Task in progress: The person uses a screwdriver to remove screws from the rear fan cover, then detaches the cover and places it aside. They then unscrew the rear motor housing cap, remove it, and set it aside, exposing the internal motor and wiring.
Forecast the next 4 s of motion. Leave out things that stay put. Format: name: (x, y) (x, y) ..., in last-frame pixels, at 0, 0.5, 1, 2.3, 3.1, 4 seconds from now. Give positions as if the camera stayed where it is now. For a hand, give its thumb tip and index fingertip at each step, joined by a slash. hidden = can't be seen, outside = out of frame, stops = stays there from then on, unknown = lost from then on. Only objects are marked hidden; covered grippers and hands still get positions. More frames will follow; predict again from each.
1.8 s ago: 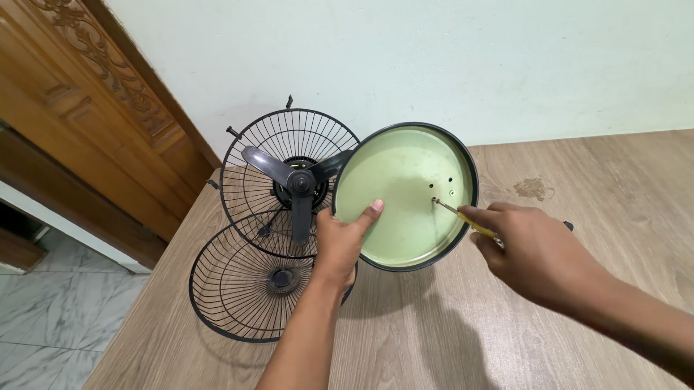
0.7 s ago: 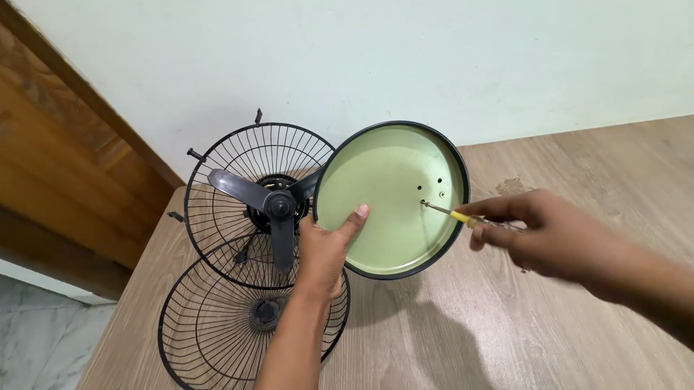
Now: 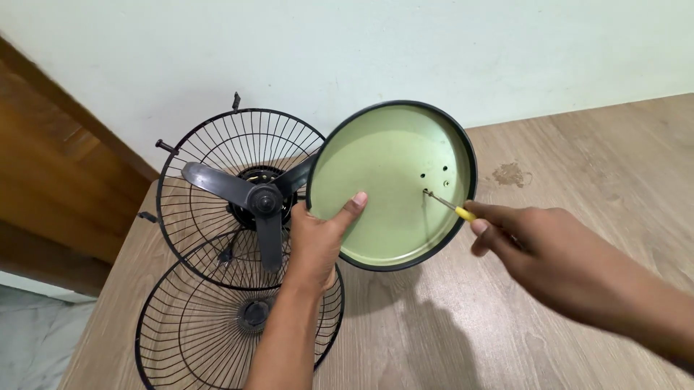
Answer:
round green fan base with black rim: (391, 185) (394, 186) (394, 191) (409, 195) (401, 192) (405, 190)
yellow and red screwdriver: (472, 218) (485, 223) (488, 237) (509, 221) (505, 199) (466, 201)
small metal screw: (426, 192) (430, 193) (428, 196) (444, 202) (436, 197) (438, 210)
left hand: (365, 198)/(358, 188) (367, 199)/(362, 188) (369, 201)/(362, 194) (383, 208)/(375, 198) (376, 204)/(369, 196) (381, 201)/(374, 194)
right hand: (480, 230)/(476, 213) (491, 242)/(477, 210) (485, 221)/(479, 234) (504, 235)/(509, 220) (467, 208)/(490, 216) (447, 215)/(450, 205)

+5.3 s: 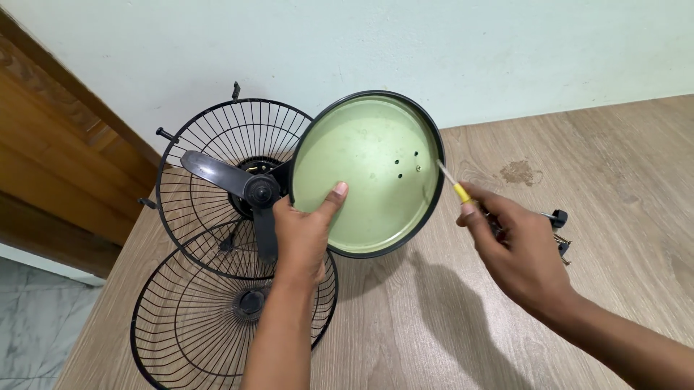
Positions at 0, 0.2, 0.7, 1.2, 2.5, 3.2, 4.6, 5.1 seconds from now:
round green fan base with black rim: (367, 174) (378, 176) (385, 183) (399, 192) (389, 196) (384, 191) (389, 191) (394, 193)
yellow and red screwdriver: (468, 202) (479, 208) (484, 207) (492, 210) (484, 213) (486, 216) (492, 218) (493, 213)
small metal screw: (419, 168) (419, 168) (441, 178) (450, 192) (442, 197) (439, 191) (442, 191) (445, 192)
left hand: (344, 187)/(337, 179) (353, 190)/(346, 180) (361, 196)/(353, 186) (377, 203)/(373, 196) (365, 206)/(358, 197) (360, 202)/(352, 194) (364, 202)/(357, 191) (368, 202)/(360, 190)
right hand: (466, 210)/(464, 187) (467, 210)/(469, 201) (477, 214)/(478, 203) (490, 224)/(482, 203) (476, 219)/(478, 207) (487, 209)/(474, 213) (481, 205)/(463, 216) (480, 205)/(471, 221)

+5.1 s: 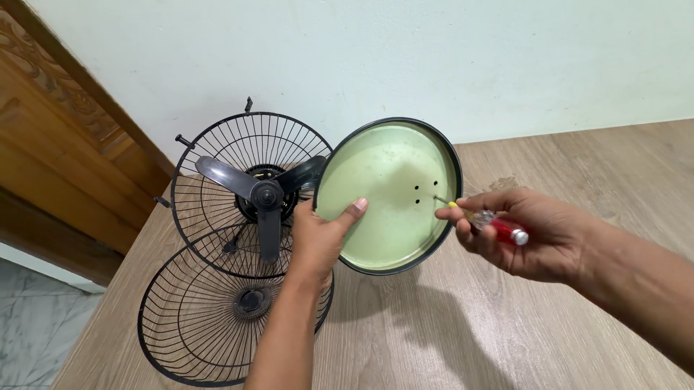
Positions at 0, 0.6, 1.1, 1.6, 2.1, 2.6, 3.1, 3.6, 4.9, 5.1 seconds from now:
yellow and red screwdriver: (479, 219) (485, 223) (474, 213) (471, 206) (485, 212) (483, 211) (479, 224) (495, 231) (486, 208) (484, 223)
right hand: (467, 210)/(460, 226) (474, 213)/(469, 218) (475, 212)/(465, 216) (487, 212)/(477, 196) (482, 221)/(475, 213) (472, 216)/(462, 194) (462, 208)/(449, 210) (471, 211)/(462, 224) (478, 215)/(475, 195) (480, 202)/(459, 216)

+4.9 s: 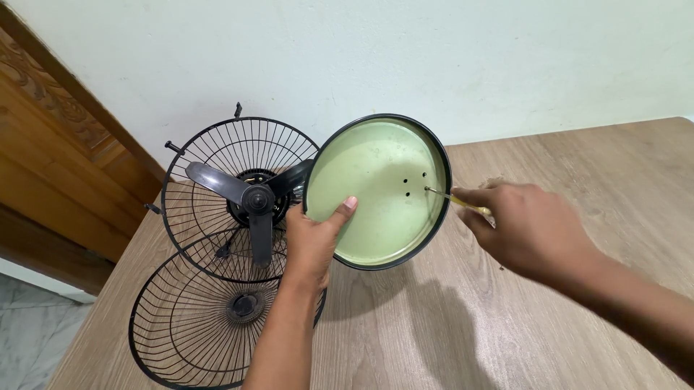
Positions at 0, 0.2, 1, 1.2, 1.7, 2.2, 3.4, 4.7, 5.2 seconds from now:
round green fan base with black rim: (377, 192) (377, 193) (379, 191) (382, 192) (384, 194) (386, 199) (369, 186) (324, 255) (343, 241)
yellow and red screwdriver: (473, 207) (471, 222) (481, 205) (471, 185) (446, 184) (451, 185) (511, 229) (394, 200) (504, 232)
small metal screw: (427, 188) (426, 191) (431, 189) (431, 189) hidden hidden hidden hidden (486, 238)
left hand: (356, 201)/(349, 194) (355, 203)/(348, 196) (356, 201)/(349, 194) (360, 203)/(354, 195) (362, 203)/(356, 196) (364, 208)/(359, 204) (347, 197)/(338, 191) (298, 266)/(293, 262) (320, 252)/(319, 247)
right hand: (465, 214)/(462, 194) (467, 202)/(448, 216) (466, 207)/(494, 205) (446, 186)/(462, 203) (434, 196)/(442, 188) (425, 203)/(441, 186) (485, 243)/(490, 236) (390, 214)/(393, 207) (492, 245)/(492, 239)

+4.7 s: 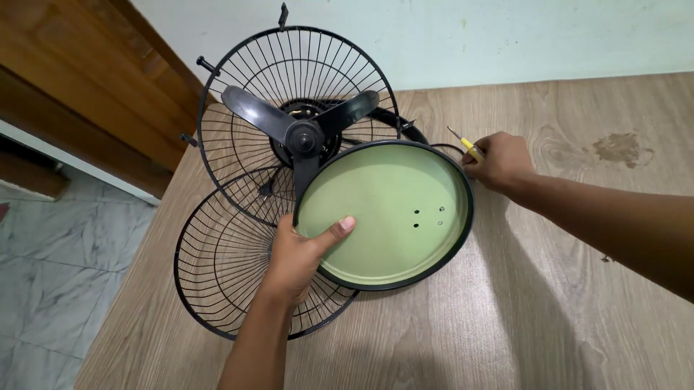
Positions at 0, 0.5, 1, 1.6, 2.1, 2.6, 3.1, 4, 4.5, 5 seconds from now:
round green fan base with black rim: (384, 214) (411, 203) (464, 222) (521, 289) (478, 224) (468, 139) (453, 136) (459, 142) stops
yellow and red screwdriver: (473, 151) (628, 214) (632, 159) (531, 190) (672, 61) outside (677, 56) (670, 39) (591, 130) (467, 169)
curved black support arm: (393, 119) (393, 119) (393, 119) (448, 161) (674, 10) (692, 14) (660, 33) (638, 21) (623, 34) (623, 34)
small metal screw: hidden (594, 216) (594, 235) stops
left hand: (351, 223)/(345, 214) (379, 211)/(378, 203) (430, 226)/(426, 218) (462, 279)/(465, 244) (442, 223)/(432, 209) (440, 148)/(447, 144) (433, 154)/(439, 155) (443, 171)/(395, 162) (440, 179)/(439, 189) (305, 200)/(298, 199)
right hand: (464, 168)/(469, 160) (604, 228)/(604, 220) (585, 174)/(599, 180) (497, 201)/(502, 205) (611, 76)/(641, 70) (644, 61)/(687, 55) (621, 62)/(663, 55) (614, 54)/(648, 48) (544, 137)/(563, 143) (433, 183)/(428, 173)

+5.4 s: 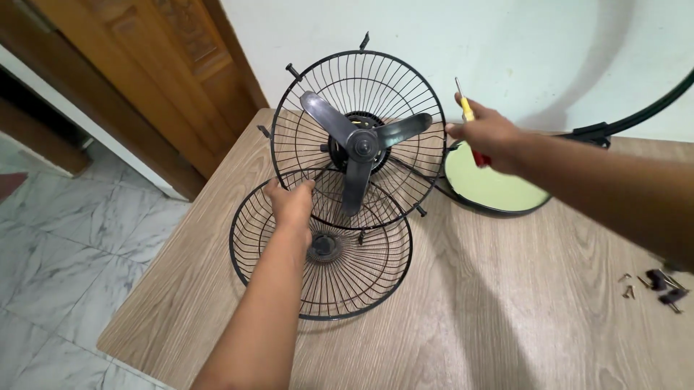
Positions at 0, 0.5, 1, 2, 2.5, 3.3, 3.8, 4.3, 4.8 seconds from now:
yellow and red screwdriver: (470, 119) (460, 106) (519, 85) outside outside (659, 261) (647, 258) (687, 180) (681, 122)
black fan head with motor, blades and rear grille: (361, 144) (360, 135) (383, 106) (543, 258) (548, 223) (524, 285) (557, 284) (556, 266) (586, 273)
left hand: (312, 182)/(272, 179) (308, 196)/(292, 159) (308, 168)/(292, 117) (438, 193)/(513, 209) (520, 196)/(489, 183) (557, 317)/(477, 225) (572, 319)/(488, 217) (556, 282)/(485, 208) (566, 229)/(510, 190)
right hand: (451, 129)/(462, 102) (440, 119)/(433, 112) (487, 108)/(485, 86) (660, 98)/(628, 75) outside (627, 270)/(617, 266) (624, 257)/(625, 258) (672, 190)/(670, 179) outside

